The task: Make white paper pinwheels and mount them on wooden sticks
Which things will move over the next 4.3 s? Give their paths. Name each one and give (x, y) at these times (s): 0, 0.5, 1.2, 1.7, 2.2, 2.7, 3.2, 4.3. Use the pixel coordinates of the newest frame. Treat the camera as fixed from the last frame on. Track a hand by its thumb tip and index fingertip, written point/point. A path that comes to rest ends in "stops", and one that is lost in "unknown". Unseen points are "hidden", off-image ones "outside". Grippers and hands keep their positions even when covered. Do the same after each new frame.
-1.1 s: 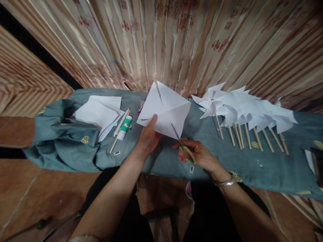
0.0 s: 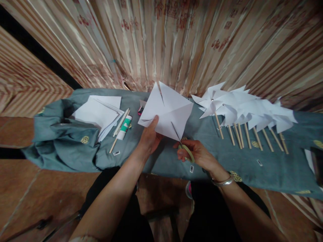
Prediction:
white paper square with diagonal slits: (166, 112) (167, 114) (169, 115) (169, 115) (168, 116) (168, 116) (156, 109) (173, 131)
green-handled scissors: (182, 145) (182, 144) (182, 144) (182, 143) (181, 142) (181, 143) (196, 144) (195, 131)
left hand: (157, 117)/(160, 112) (160, 118)/(163, 115) (161, 118)/(164, 115) (161, 119)/(165, 117) (162, 119)/(164, 117) (160, 118)/(163, 116) (148, 111)/(149, 105) (168, 133)/(165, 133)
right hand: (174, 155)/(175, 150) (174, 154)/(176, 149) (174, 152)/(175, 149) (174, 150)/(175, 149) (173, 149)/(175, 149) (173, 151)/(173, 149) (190, 151)/(188, 151) (184, 137)/(188, 133)

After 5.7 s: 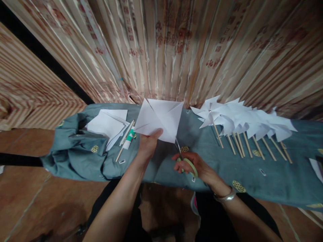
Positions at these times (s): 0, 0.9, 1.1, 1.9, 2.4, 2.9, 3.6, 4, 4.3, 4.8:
white paper square with diagonal slits: (159, 120) (164, 124) (163, 124) (163, 124) (163, 123) (165, 125) (166, 125) (166, 126) (168, 127) (168, 128)
left hand: (164, 129)/(154, 116) (168, 132)/(161, 122) (167, 132)/(161, 123) (166, 133)/(161, 124) (166, 132)/(160, 123) (167, 135)/(163, 124) (168, 135)/(162, 126) (168, 136)/(162, 126) (170, 138)/(164, 127) (170, 138)/(165, 130)

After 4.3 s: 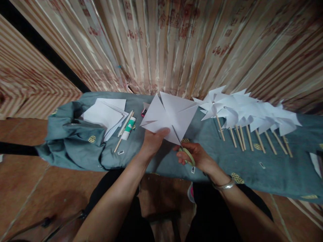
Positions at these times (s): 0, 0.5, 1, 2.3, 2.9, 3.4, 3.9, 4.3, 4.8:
white paper square with diagonal slits: (169, 117) (169, 118) (170, 119) (171, 119) (170, 120) (165, 118) (175, 134) (177, 141) (176, 140)
green-handled scissors: (182, 147) (182, 147) (183, 147) (183, 147) (183, 146) (188, 153) (220, 149) (224, 151) (224, 150)
left hand: (171, 128)/(165, 118) (170, 129)/(166, 120) (170, 130)/(166, 121) (172, 131)/(166, 121) (172, 131)/(167, 122) (169, 128)/(164, 119) (177, 142)/(172, 134) (181, 152)/(179, 145) (148, 137)/(146, 127)
right hand: (174, 157)/(174, 153) (174, 156)/(174, 152) (174, 155)/(177, 154) (174, 155)/(177, 153) (174, 154)/(177, 152) (182, 161)/(185, 156) (221, 156)/(226, 150) (224, 157)/(229, 154) (226, 156)/(226, 152)

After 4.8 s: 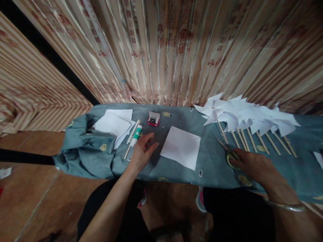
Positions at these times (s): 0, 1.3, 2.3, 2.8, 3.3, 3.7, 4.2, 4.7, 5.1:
green and white glue stick: (136, 135) (187, 157) (198, 136) (193, 138) (193, 138) (191, 137) (189, 137) stops
white glue stick cap: (133, 143) (174, 162) (145, 137) stops
left hand: (156, 143)/(153, 134) (182, 166)/(180, 158) (183, 164)/(186, 152) (187, 167)/(187, 152) stops
right hand: (232, 158)/(231, 155) (189, 153)/(186, 154) (194, 134)/(193, 137) (186, 137)/(188, 138) (184, 137)/(188, 139) (182, 138)/(186, 139) (180, 140)/(183, 140) (179, 143)/(183, 142) (180, 144)/(183, 143)

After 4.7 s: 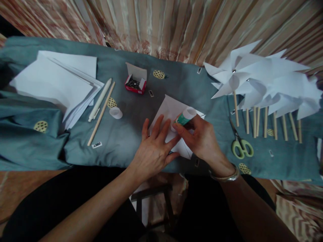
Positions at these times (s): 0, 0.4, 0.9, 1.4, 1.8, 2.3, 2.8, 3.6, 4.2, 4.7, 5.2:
green and white glue stick: (184, 118) (185, 119) (188, 121) (191, 121) (193, 119) (193, 117) (190, 114) (187, 118) (228, 109) (202, 121) (200, 127)
white glue stick cap: (116, 113) (116, 113) (116, 113) (116, 113) (116, 113) (116, 113) (116, 113) (116, 113) (116, 113) (117, 114) (151, 128)
left hand: (178, 154)/(180, 134) (178, 154)/(180, 136) (178, 155)/(183, 135) (177, 155)/(182, 136) (177, 155)/(182, 136) (177, 155)/(182, 137) (178, 155)/(182, 137) (178, 154)/(182, 136) (178, 153)/(181, 132) (120, 116)/(122, 105) (155, 131)/(149, 119)
right hand: (173, 124)/(178, 123) (175, 126)/(179, 124) (178, 128)/(179, 123) (180, 128)/(182, 124) (181, 126)/(183, 123) (182, 124)/(184, 121) (180, 121)/(181, 119) (177, 126)/(180, 124) (226, 106)/(217, 109) (211, 115)/(202, 116) (211, 124)/(202, 125)

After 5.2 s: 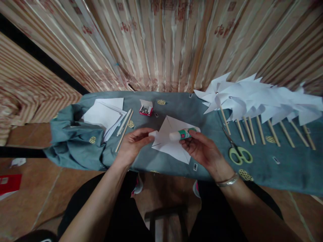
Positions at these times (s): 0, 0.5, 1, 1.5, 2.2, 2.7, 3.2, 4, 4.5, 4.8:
green and white glue stick: (185, 134) (185, 134) (184, 133) (181, 135) (180, 136) (172, 144) (140, 130) stops
white glue stick cap: (153, 136) (164, 140) (161, 130) (162, 129) (167, 133) (160, 143) (132, 134) stops
left hand: (156, 137)/(153, 131) (167, 142)/(163, 134) (162, 131)/(161, 126) (164, 131)/(160, 126) (169, 136)/(164, 127) (170, 150)/(165, 139) (139, 134)/(135, 131) (176, 156)/(178, 152) (175, 152)/(177, 150) (174, 152)/(178, 148)
right hand: (189, 131)/(187, 133) (190, 132)/(186, 131) (190, 136)/(188, 131) (185, 137)/(184, 133) (181, 139)/(181, 134) (172, 147)/(172, 142) (191, 131)/(189, 128) (190, 147)/(180, 143) (181, 145)/(180, 146) (180, 143)/(179, 144)

